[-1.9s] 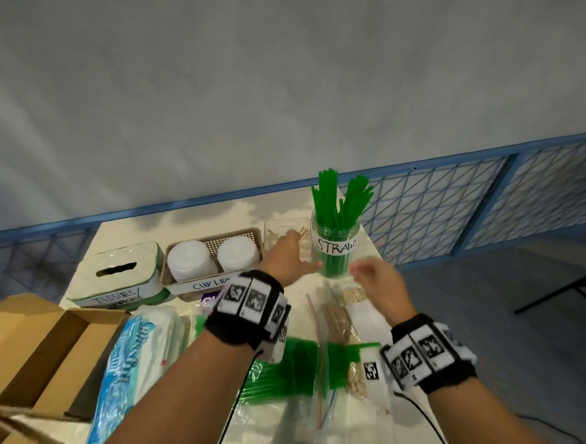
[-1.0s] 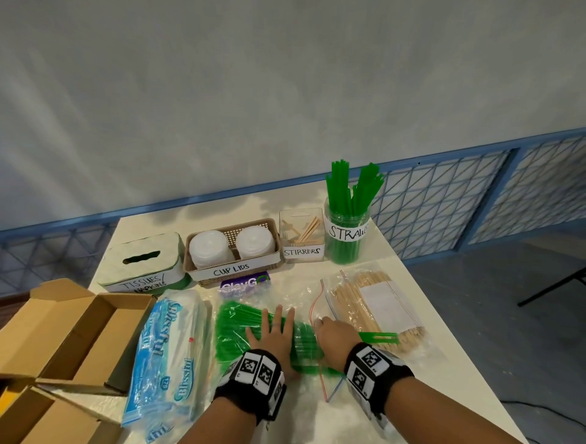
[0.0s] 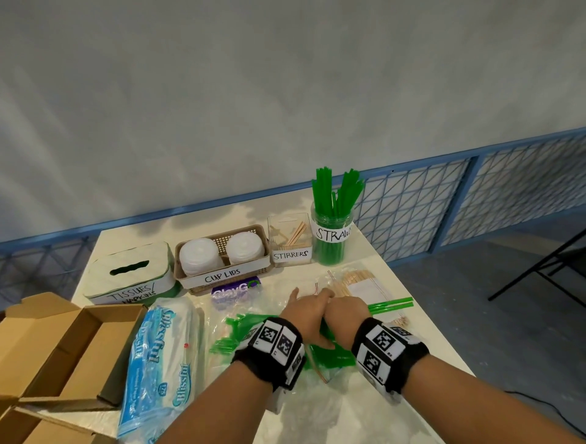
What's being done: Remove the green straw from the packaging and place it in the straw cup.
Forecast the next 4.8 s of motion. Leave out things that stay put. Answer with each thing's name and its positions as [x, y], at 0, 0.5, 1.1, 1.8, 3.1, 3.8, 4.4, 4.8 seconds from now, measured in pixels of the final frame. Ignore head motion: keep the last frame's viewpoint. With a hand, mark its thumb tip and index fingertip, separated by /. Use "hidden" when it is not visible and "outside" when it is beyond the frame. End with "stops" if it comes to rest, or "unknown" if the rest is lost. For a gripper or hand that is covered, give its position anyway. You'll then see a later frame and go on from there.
thick bundle of green straws: [326, 325] [330, 303] [326, 281] [330, 272] [365, 258] [353, 204] [337, 216] [378, 181]
left hand: [332, 350]/[333, 295] [311, 325]/[310, 306] [309, 314]/[310, 300] [303, 324]/[300, 305] [284, 326]/[288, 317] [289, 255]/[311, 261] [296, 267]/[317, 270] [295, 228]/[304, 235]
right hand: [336, 320]/[332, 311] [329, 317]/[318, 284] [301, 298]/[309, 270] [307, 271]/[313, 261] [368, 227]/[378, 223] [339, 180]/[353, 168] [315, 208]/[325, 195] [361, 168]/[374, 161]

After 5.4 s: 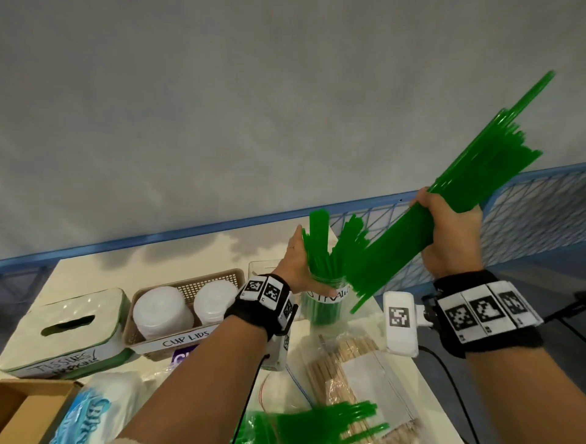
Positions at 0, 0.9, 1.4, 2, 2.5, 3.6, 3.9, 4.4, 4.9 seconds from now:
thick bundle of green straws: [435, 211] [446, 227] [429, 211] [407, 209] [388, 206] [344, 247] [335, 254] [336, 258] hidden
left hand: [341, 295]/[299, 225] [365, 254]/[333, 235] [339, 251]/[323, 238] [332, 251]/[324, 237] [325, 255]/[324, 242] [324, 244]/[330, 233] [325, 219]/[327, 221] [324, 226]/[314, 221] [317, 342]/[290, 302]
right hand: [416, 194]/[432, 191] [418, 216]/[435, 212] [416, 191]/[437, 185] [391, 196]/[414, 187] [369, 197]/[391, 187] [324, 243]/[362, 217] [313, 269]/[342, 232] [309, 274]/[352, 232] [322, 369]/[328, 341]

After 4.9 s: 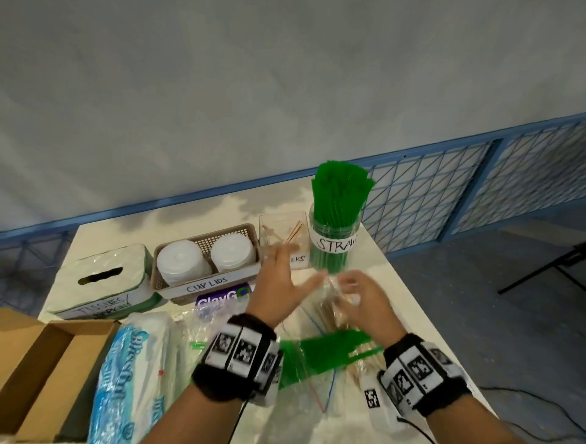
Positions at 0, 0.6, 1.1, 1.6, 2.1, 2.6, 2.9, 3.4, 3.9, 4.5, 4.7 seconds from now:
thin bundle of green straws: [300, 355] [288, 356] [323, 349] [351, 325] [328, 290] [342, 272] [400, 236] [444, 170] [433, 128] [405, 106] [401, 110]
clear zip bag for straws: [270, 357] [253, 360] [259, 352] [252, 348] [278, 347] stops
left hand: [327, 272]/[300, 242] [284, 416]/[266, 329] [272, 408]/[250, 329] [314, 355]/[310, 333] [307, 326]/[300, 315] [299, 335]/[293, 320] [303, 353]/[297, 320] [344, 206]/[299, 153] [365, 206]/[326, 173] [339, 197]/[334, 190] [338, 194]/[335, 190]
right hand: [331, 299]/[335, 277] [307, 355]/[295, 342] [333, 344]/[327, 339] [331, 334]/[325, 323] [306, 323]/[322, 289] [325, 259]/[325, 285] [402, 196]/[399, 222] [456, 124]/[451, 141] [423, 97]/[425, 112] [390, 81]/[396, 87] [378, 95]/[385, 98]

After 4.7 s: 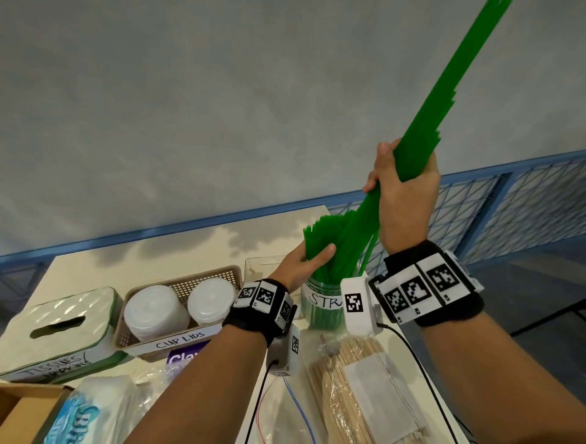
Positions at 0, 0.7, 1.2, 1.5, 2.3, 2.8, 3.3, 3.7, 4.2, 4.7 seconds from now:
thin bundle of green straws: [407, 160] [399, 196] [346, 233] [340, 244] [342, 258] [339, 256] [335, 254] [330, 257] [333, 255] [337, 257]
left hand: [332, 246]/[331, 237] [330, 244]/[326, 232] [328, 246]/[325, 234] [323, 246]/[325, 234] [329, 243]/[326, 229] [326, 240]/[325, 228] [337, 286]/[321, 234] [339, 267]/[324, 230] [350, 264]/[327, 227] [344, 256]/[326, 230]
right hand: [379, 142]/[387, 148] [374, 182]/[383, 182] [326, 230]/[336, 215] [319, 250]/[370, 215] [355, 252]/[380, 216] [347, 228]/[377, 195] [309, 254]/[366, 207] [318, 276]/[339, 231] [322, 273]/[339, 228] [335, 258]/[345, 232]

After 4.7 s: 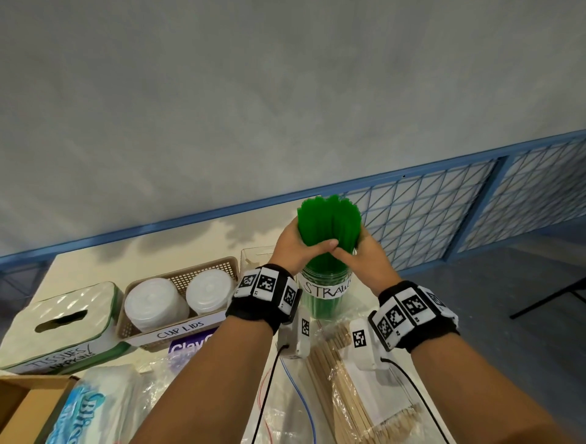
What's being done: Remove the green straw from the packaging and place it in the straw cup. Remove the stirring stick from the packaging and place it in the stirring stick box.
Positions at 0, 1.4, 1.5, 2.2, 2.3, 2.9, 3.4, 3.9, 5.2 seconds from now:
clear zip bag for straws: [270, 405] [270, 405] [245, 412] [182, 318] [183, 319] [200, 346] [195, 351] [188, 396] [194, 428]
left hand: [335, 242]/[318, 218] [237, 421]/[205, 382] [228, 419]/[191, 373] [69, 363]/[79, 386] [62, 369]/[66, 388] [63, 412]/[29, 426] [38, 418]/[34, 396] outside outside/[162, 442]
right hand: [327, 245]/[337, 219] [263, 389]/[285, 342] [259, 382]/[265, 353] [242, 365]/[283, 303] [217, 387]/[256, 333] [242, 346]/[253, 332] [246, 342]/[246, 321] [167, 303]/[168, 296] [176, 436]/[179, 387]

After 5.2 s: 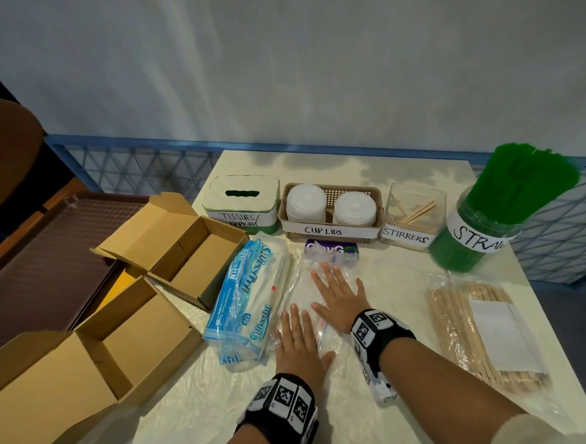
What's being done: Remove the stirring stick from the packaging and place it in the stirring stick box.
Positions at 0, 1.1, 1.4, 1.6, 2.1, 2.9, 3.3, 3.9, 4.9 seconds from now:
clear zip bag for straws: [313, 307] [317, 295] [322, 311] [322, 311] [322, 311] [322, 311] hidden hidden hidden
zip bag of wooden stirrers: [487, 334] [487, 334] [494, 338] [502, 345] [506, 350] [381, 289] [344, 290] [326, 289] [319, 303]
left hand: [333, 347]/[300, 301] [331, 325]/[309, 296] [424, 330]/[408, 310] [472, 349]/[442, 332] [479, 314]/[436, 324] [367, 255]/[378, 260] [319, 248]/[341, 263] [329, 247]/[351, 269] [323, 312]/[322, 276]
right hand: [311, 302]/[314, 272] [334, 283]/[329, 267] [478, 307]/[490, 288] [503, 338]/[544, 328] [485, 341]/[483, 333] [388, 277]/[387, 263] [358, 273]/[365, 255] [354, 257]/[355, 270] [394, 326]/[388, 314]

